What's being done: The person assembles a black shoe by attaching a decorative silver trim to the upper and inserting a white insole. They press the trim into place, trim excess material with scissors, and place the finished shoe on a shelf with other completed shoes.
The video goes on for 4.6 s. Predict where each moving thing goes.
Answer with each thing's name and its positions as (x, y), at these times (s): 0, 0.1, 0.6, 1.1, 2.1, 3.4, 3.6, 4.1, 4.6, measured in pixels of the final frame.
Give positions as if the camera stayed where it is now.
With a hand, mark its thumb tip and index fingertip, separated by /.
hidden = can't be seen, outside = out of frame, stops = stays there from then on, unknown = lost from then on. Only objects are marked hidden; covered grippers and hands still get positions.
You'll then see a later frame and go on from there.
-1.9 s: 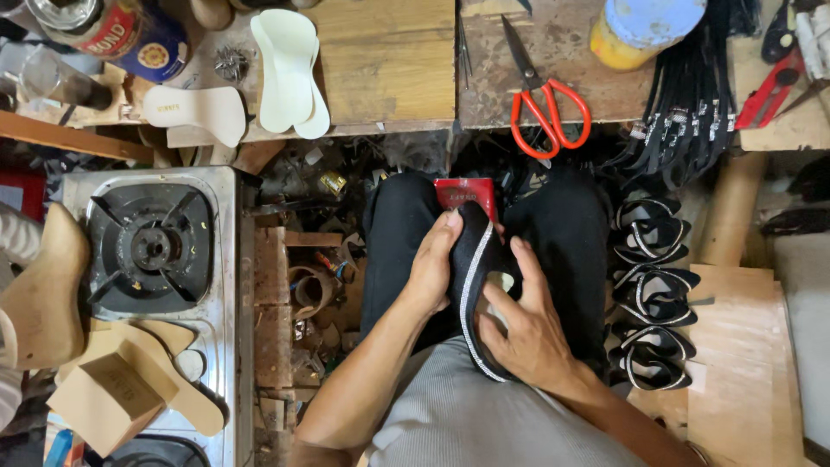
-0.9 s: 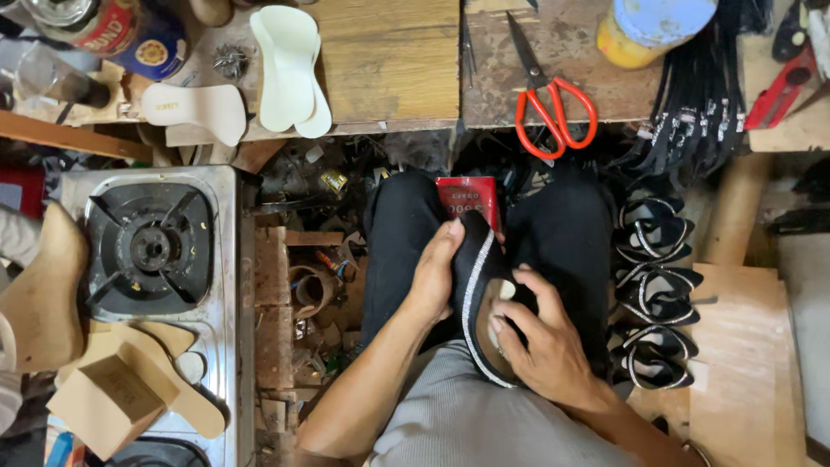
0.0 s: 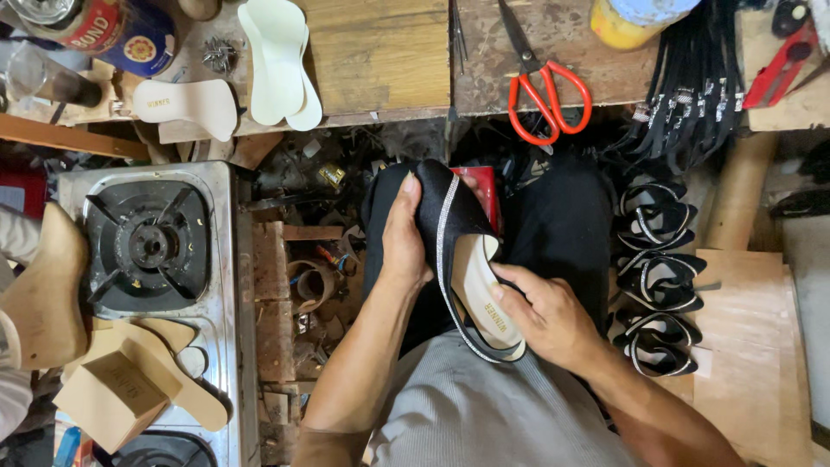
black heeled shoe with silver trim: (464, 259) (466, 260) (431, 221) (441, 230) (460, 215) (443, 210) (449, 214) (473, 223) (494, 185)
left hand: (411, 177)/(463, 179) (419, 183)/(469, 184) (346, 147)/(412, 136) (339, 168)/(410, 146) (410, 204)/(471, 191) (351, 190)/(469, 156) (362, 190)/(478, 164) (398, 190)/(486, 167) (474, 238)/(485, 211)
right hand: (501, 292)/(497, 271) (496, 280)/(502, 280) (530, 302)/(508, 253) (496, 300)/(500, 260) (473, 262)/(489, 247) (495, 279)/(489, 259) (493, 273)/(488, 270) (494, 263)/(483, 267) (491, 264)/(490, 243)

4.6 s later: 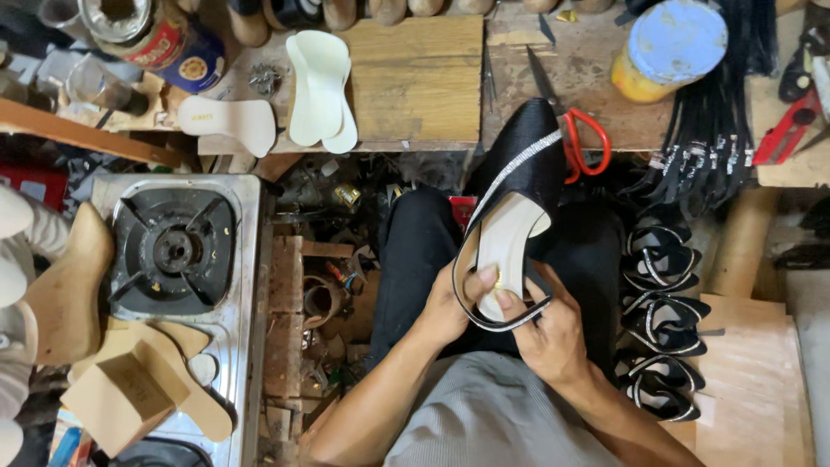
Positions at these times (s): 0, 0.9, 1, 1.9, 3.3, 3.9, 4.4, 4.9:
black heeled shoe with silver trim: (512, 218) (513, 230) (506, 234) (496, 247) outside outside outside (475, 26)
left hand: (490, 267)/(501, 242) (463, 275)/(478, 230) (479, 264)/(483, 231) (427, 229)/(487, 223) (426, 209)/(436, 246) (429, 208)/(446, 229) (434, 207)/(449, 227) (459, 225)/(436, 180)
right hand: (505, 293)/(504, 273) (500, 304)/(503, 279) (493, 308)/(499, 283) (496, 319)/(486, 303) (697, 83)/(696, 20) outside outside (521, 170)/(513, 113)

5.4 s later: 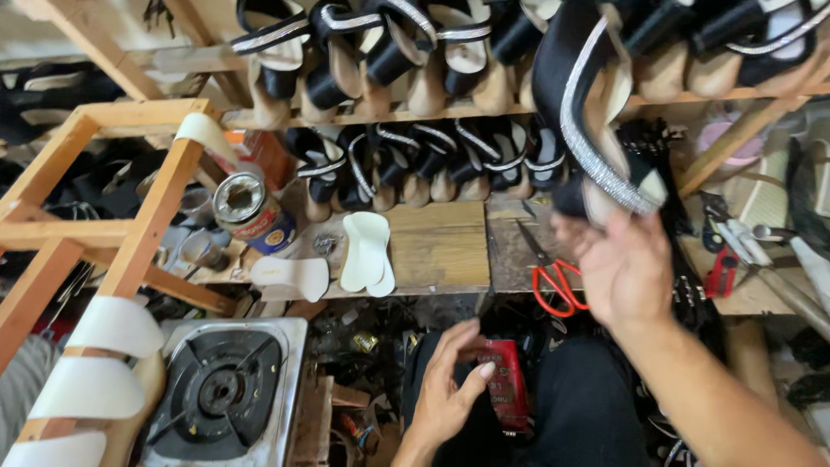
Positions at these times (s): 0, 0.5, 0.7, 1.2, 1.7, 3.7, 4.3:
black heeled shoe with silver trim: (593, 114) (607, 7) (583, 1) (581, 13) (581, 13) hidden hidden
black heeled shoe with silver trim: (659, 19) (659, 19) (659, 19) (659, 19) outside (548, 443) (548, 443)
left hand: (489, 370)/(477, 330) (489, 399)/(487, 390) (489, 395)/(487, 386) (487, 399)/(485, 391) (490, 395)/(489, 388) (486, 385)/(489, 392) (578, 422)/(527, 332)
right hand: (617, 217)/(603, 185) outside/(606, 10) outside/(573, 12) (624, 54)/(693, 3) (650, 7)/outside unknown

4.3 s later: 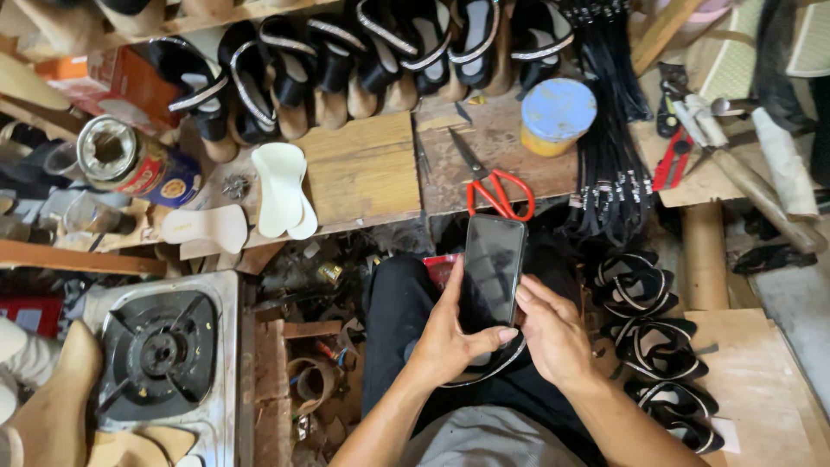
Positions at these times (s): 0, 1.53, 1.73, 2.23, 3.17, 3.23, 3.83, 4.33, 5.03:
black heeled shoe with silver trim: (482, 368) (457, 359) (450, 362) (459, 355) (453, 354) (451, 354) hidden hidden (452, 360)
black smartphone: (493, 272) outside outside hidden hidden hidden hidden hidden hidden
left hand: (515, 338)/(468, 251) (428, 326)/(424, 299) (420, 331)/(421, 309) (428, 311)/(429, 292) (414, 300)/(410, 284) (411, 297)/(406, 281) (418, 312)/(445, 329) (433, 292)/(463, 326) (446, 312)/(456, 304)
right hand: (525, 293)/(508, 274) outside outside unknown

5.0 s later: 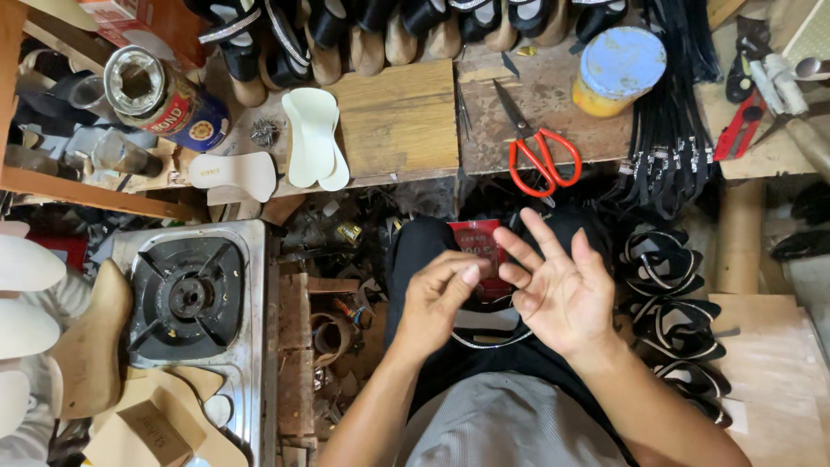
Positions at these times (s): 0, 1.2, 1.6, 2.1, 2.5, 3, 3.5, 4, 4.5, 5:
white insole with gold lettering: (29, 263) (29, 263) (29, 263) (29, 263) (29, 263) (405, 225) (518, 330) (475, 300) (487, 300) (500, 312)
left hand: (479, 276)/(489, 269) (404, 247)/(394, 251) (419, 259)/(408, 266) (258, 227)/(246, 227) (175, 227)/(122, 212) (449, 289)/(445, 245) (481, 294)/(478, 272) (450, 272)/(462, 283) (440, 278)/(455, 283) (478, 297)/(491, 292)
right hand: (586, 234)/(525, 214) (610, 242)/(584, 230) (633, 248)/(613, 233) (601, 220)/(587, 218) (582, 218)/(563, 210) (518, 266)/(543, 219) (501, 299)/(489, 285) (490, 329)/(497, 299) (516, 306)/(517, 292) (523, 325)/(520, 303)

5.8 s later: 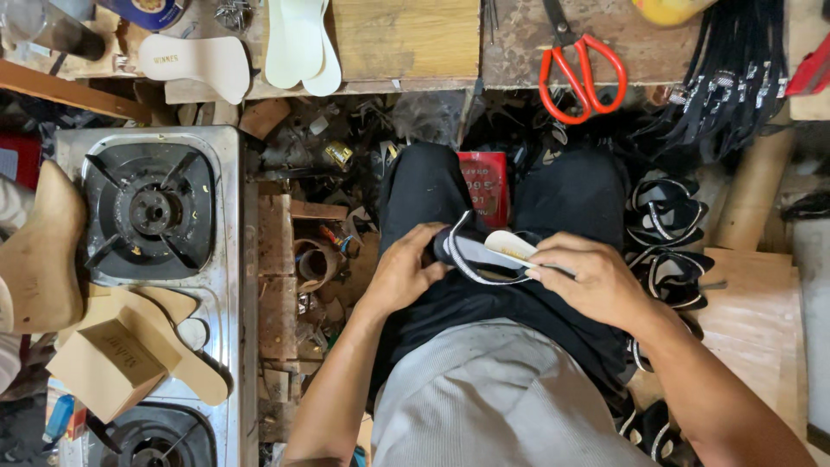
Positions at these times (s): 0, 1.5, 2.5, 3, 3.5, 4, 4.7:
black heeled shoe with silver trim: (482, 257) (504, 240) (496, 242) stops
white insole with gold lettering: (516, 248) (492, 230) (487, 233) (487, 235) (486, 241) stops
left hand: (447, 268)/(447, 225) (476, 260)/(477, 197) (464, 250)/(478, 201) (470, 240)/(480, 202) (470, 237)/(481, 206) (474, 234)/(481, 209) (466, 235)/(479, 217)
right hand: (534, 274)/(533, 262) (521, 259)/(516, 243) (517, 258)/(509, 238) (516, 260)/(509, 241) (512, 267)/(506, 247) (511, 266)/(507, 249) (509, 259)/(504, 249)

